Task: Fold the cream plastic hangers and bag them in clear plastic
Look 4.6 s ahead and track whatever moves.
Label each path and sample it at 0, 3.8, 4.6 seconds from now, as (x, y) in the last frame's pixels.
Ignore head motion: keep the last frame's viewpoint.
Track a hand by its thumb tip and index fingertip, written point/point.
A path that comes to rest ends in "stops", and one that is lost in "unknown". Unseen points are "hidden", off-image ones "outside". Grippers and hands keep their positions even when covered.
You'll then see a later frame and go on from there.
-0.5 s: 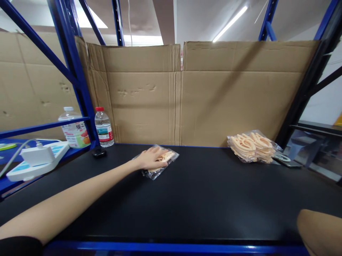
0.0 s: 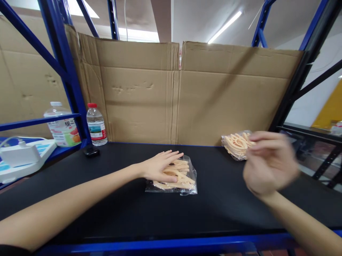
right hand: (235, 146)/(233, 147) (219, 179)/(213, 192) (198, 180)/(188, 177)

